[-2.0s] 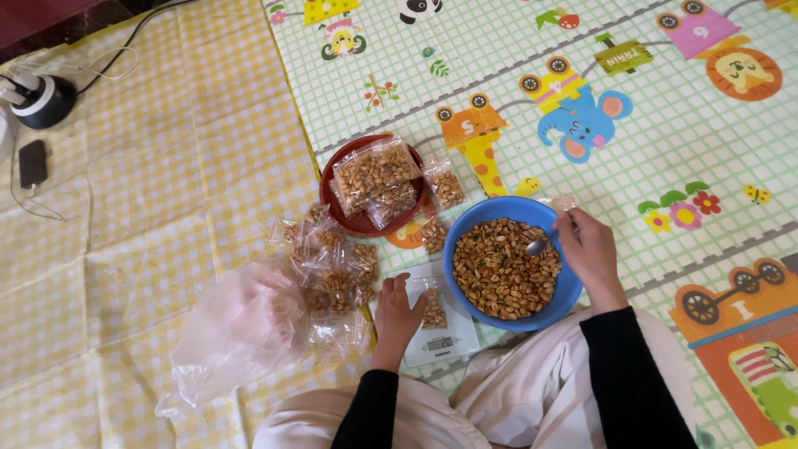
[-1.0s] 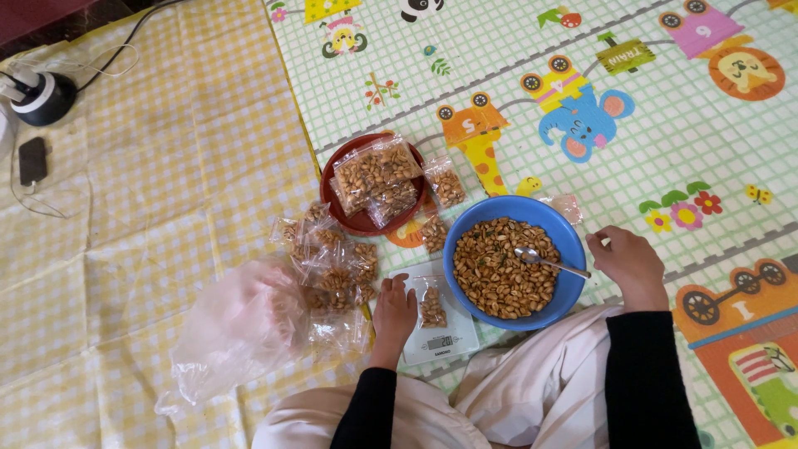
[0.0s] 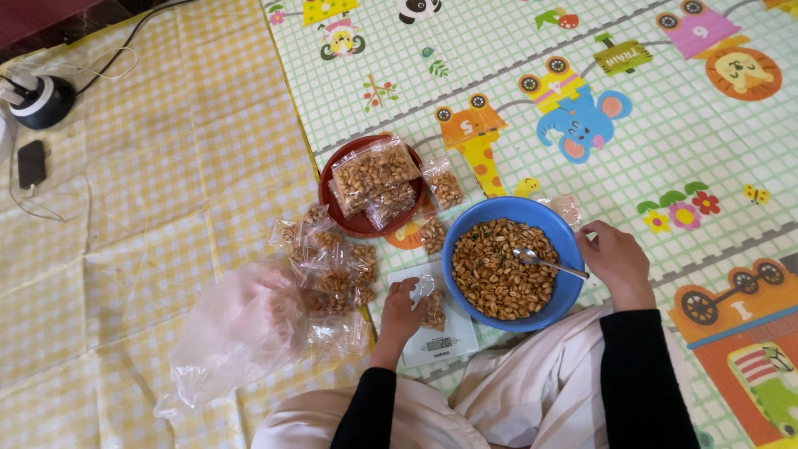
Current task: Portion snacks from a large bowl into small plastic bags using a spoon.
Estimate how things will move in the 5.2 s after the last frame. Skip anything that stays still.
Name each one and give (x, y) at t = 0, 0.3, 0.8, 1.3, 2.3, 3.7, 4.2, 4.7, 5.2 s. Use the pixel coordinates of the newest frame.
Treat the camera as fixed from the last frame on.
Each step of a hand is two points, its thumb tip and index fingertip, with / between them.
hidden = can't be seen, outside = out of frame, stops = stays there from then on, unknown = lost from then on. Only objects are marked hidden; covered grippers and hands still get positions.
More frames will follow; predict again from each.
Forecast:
small clear bag of nuts: (430, 307) (432, 307) (430, 308) (412, 280) (435, 281) (444, 298) (436, 287) (440, 301) (441, 304)
left hand: (425, 300)/(418, 283) (430, 300)/(429, 286) (435, 300)/(432, 291) (407, 280)/(406, 269) (451, 291)/(442, 278) (443, 286)/(445, 281) (451, 296)/(439, 273) (453, 291)/(451, 288) (448, 293)/(449, 292)
right hand: (576, 235)/(583, 234) (567, 237)/(572, 236) (545, 240)/(546, 239) (490, 254)/(487, 257) (447, 284)/(440, 272) (450, 294)/(450, 294) (464, 270)/(458, 273) (449, 290)/(449, 293) (449, 292)/(453, 296)

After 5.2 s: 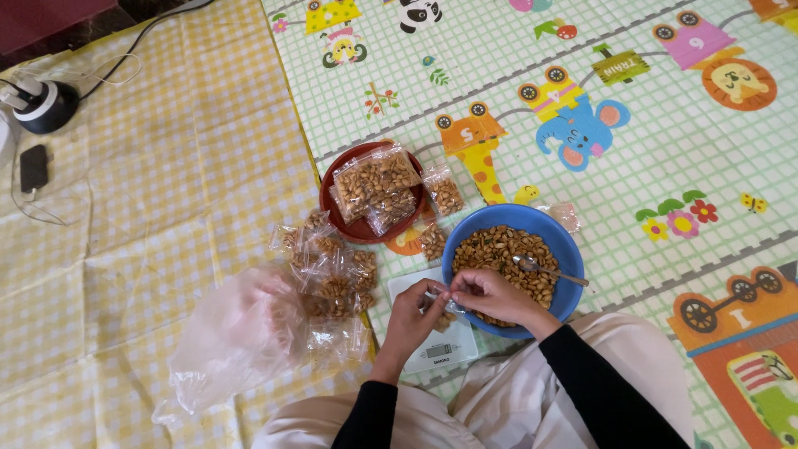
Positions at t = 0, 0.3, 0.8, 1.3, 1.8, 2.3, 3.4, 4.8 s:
left hand: (450, 297)/(450, 296) (448, 294)/(448, 295) (451, 295)/(453, 297) (447, 293)/(446, 292) (445, 289)/(444, 288) (457, 296)/(453, 288) (457, 300)/(460, 314) (461, 303)/(463, 296)
right hand: (450, 296)/(454, 300) (450, 295)/(453, 301) (450, 293)/(453, 299) (450, 293)/(456, 298) (452, 293)/(463, 300) (457, 284)/(465, 296) (451, 290)/(452, 298) (470, 261)/(461, 267)

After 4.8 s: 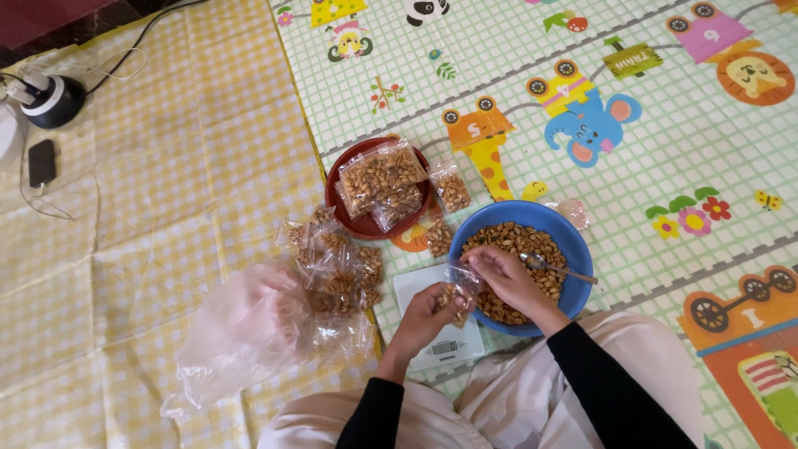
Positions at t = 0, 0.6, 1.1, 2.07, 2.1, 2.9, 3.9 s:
small clear bag of nuts: (458, 298) (440, 264) (436, 266) (447, 275) (447, 276) (413, 252) (427, 233)
left hand: (464, 299)/(466, 293) (453, 285)/(449, 270) (453, 287)/(445, 272) (455, 289)/(447, 275) (456, 288)/(447, 272) (419, 275)/(404, 261) (427, 246)/(411, 233)
right hand: (474, 257)/(464, 264) (456, 283)/(456, 291) (459, 282)/(460, 289) (459, 279)/(460, 282) (459, 279)/(461, 282) (464, 288)/(464, 294) (463, 296)/(466, 301)

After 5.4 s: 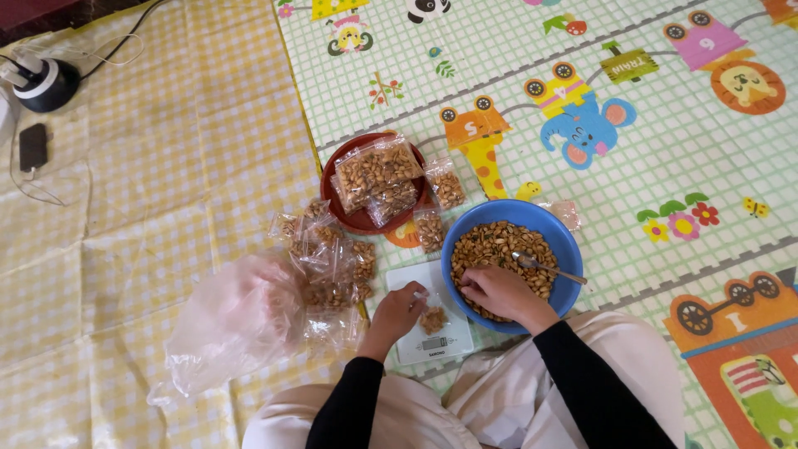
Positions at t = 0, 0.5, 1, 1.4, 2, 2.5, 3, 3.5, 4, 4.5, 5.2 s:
small clear bag of nuts: (430, 313) (423, 305) (423, 305) (423, 305) (423, 305) (418, 298) (430, 294) (432, 286) (432, 296) (434, 296) (417, 289)
left hand: (424, 301)/(424, 294) (388, 272)/(388, 258) (390, 275)/(391, 264) (399, 290)/(399, 277) (404, 294)/(407, 284) (406, 302)/(407, 302) (420, 291)/(424, 294) (452, 299)/(428, 261) (453, 304)/(436, 276) (458, 303)/(439, 277) (437, 292)/(417, 266)
right hand: (464, 291)/(465, 290) (472, 280)/(470, 284) (473, 281)/(466, 278) (473, 282)/(465, 276) (473, 281)/(467, 279) (457, 283)/(454, 281) (439, 297)/(443, 301) (436, 303)/(443, 304) (459, 285)/(444, 286) (455, 290)/(454, 299) (549, 273)/(557, 275)

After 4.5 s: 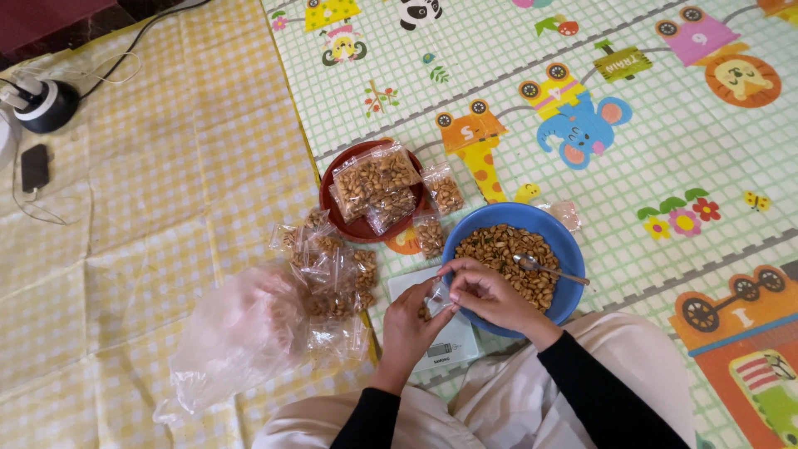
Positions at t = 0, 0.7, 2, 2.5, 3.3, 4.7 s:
metal spoon: (550, 271) (538, 269) (539, 243) (530, 241) (504, 254) (495, 255)
small clear bag of nuts: (433, 301) (415, 294) (416, 294) stops
left hand: (456, 307)/(437, 282) (435, 296)/(415, 271) (439, 297)/(418, 273) stops
right hand: (452, 294)/(452, 303) (549, 273)/(557, 275) (554, 236)/(548, 236) (544, 235)/(533, 238) (523, 245)/(509, 249) (515, 246)/(504, 252)

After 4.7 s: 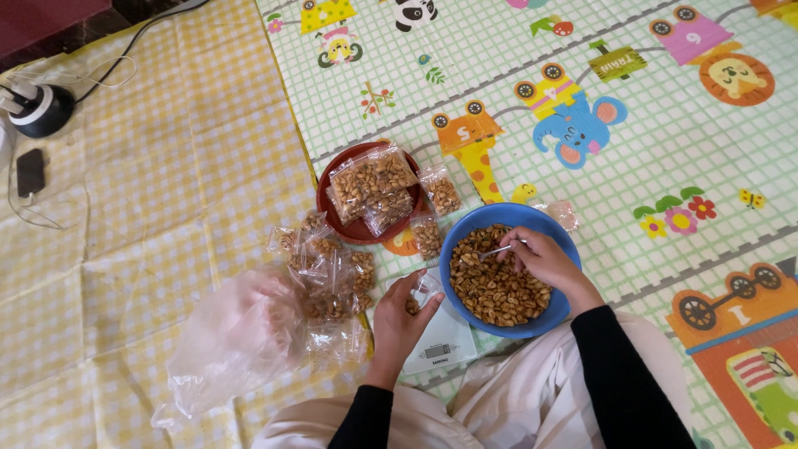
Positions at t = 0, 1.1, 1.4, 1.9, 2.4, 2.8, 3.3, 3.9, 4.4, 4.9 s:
metal spoon: (494, 252) (450, 279) (458, 271) (490, 252) (481, 258) (481, 257) (490, 251) (456, 275) (468, 257) (524, 254)
left hand: (442, 294)/(423, 271) (451, 298)/(428, 270) (448, 295)/(427, 267) (442, 291)/(419, 268) (441, 292)/(420, 267) (444, 292)/(423, 267) (446, 292)/(426, 269) (448, 294)/(427, 271) (443, 291)/(421, 268) (421, 291)/(418, 292)
right hand: (513, 242)/(502, 249) (476, 272)/(455, 271) (491, 266)/(471, 263) (507, 247)/(496, 239) (501, 249)/(489, 249) (503, 244)/(490, 251) (513, 240)/(499, 243) (489, 263)/(469, 263) (503, 252)/(481, 250) (540, 250)/(532, 248)

